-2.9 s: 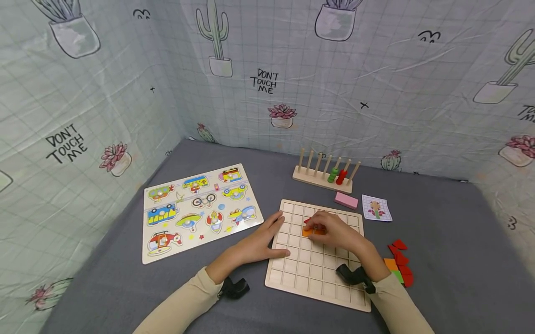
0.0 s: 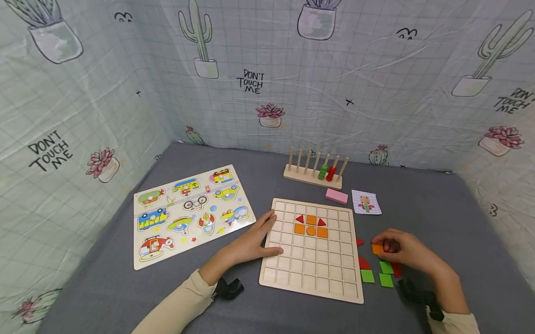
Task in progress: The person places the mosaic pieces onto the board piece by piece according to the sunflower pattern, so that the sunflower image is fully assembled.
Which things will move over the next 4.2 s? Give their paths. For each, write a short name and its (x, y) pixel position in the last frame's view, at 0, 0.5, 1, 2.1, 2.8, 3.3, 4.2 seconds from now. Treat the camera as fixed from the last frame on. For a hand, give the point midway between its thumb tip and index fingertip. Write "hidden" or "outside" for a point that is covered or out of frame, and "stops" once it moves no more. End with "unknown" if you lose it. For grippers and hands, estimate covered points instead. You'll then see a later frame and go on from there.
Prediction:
orange square tile: (378, 249) (366, 247) (345, 245) (317, 244) (309, 242) stops
right hand: (375, 252) (363, 249) (341, 249) (313, 248) (310, 247) (331, 242) (357, 244)

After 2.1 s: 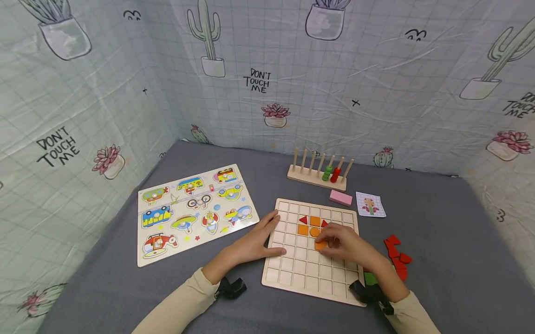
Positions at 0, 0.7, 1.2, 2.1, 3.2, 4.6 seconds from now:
red triangle tile: hidden hidden hidden (364, 244) (364, 243) (344, 247)
right hand: (317, 249) (314, 248) (335, 244) (361, 246) (362, 245) (341, 251)

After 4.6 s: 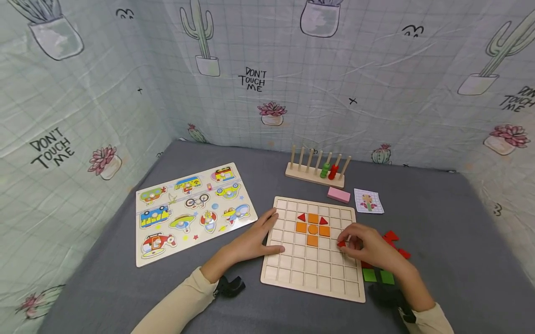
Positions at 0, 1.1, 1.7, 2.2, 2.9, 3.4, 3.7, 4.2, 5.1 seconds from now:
red triangle tile: (342, 244) (327, 245) (323, 241) stops
right hand: (338, 249) (328, 249) (322, 246) (319, 246) (319, 245) (333, 245) (349, 244) (377, 243) (383, 244)

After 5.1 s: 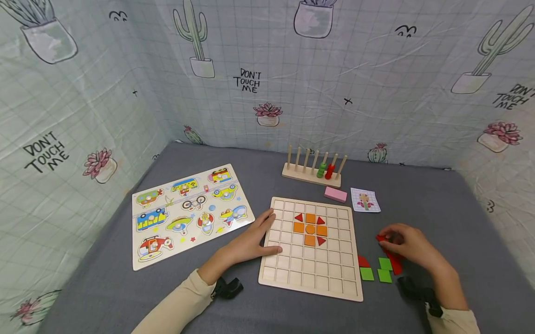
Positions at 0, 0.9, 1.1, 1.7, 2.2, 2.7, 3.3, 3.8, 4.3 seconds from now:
red triangle tile: (381, 238) (371, 236) (360, 237) (327, 237) (306, 238) (299, 239) stops
right hand: (379, 243) (367, 240) (357, 241) (324, 241) (302, 243) (296, 245) stops

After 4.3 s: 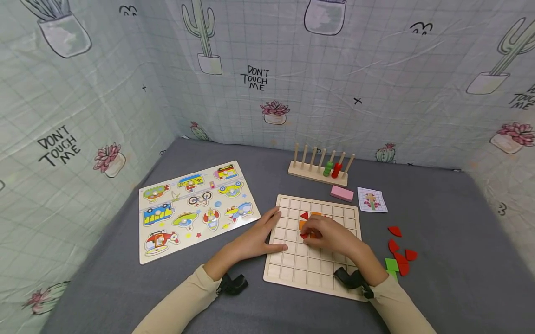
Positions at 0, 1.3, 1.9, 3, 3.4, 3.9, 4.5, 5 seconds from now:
green square tile: (392, 264) (392, 264) (392, 264) (384, 249) (378, 244) (356, 246) (334, 252) (321, 253)
right hand: (302, 240) (347, 242) (373, 248) (381, 251) (373, 248) (352, 249) (330, 256) (319, 258)

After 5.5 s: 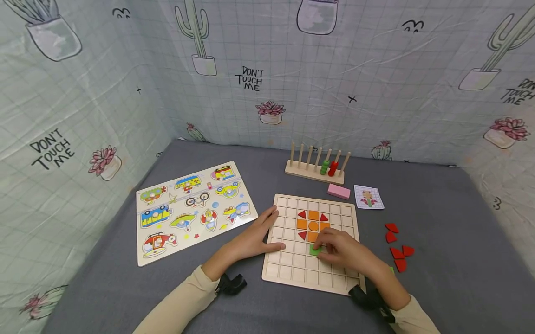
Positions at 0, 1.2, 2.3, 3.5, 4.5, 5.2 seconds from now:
red quarter-circle tile: (391, 227) (391, 227) (391, 227) (390, 231) (364, 233) (333, 249)
right hand: (314, 256) (348, 241) (391, 234) (388, 234) (359, 237) (329, 253)

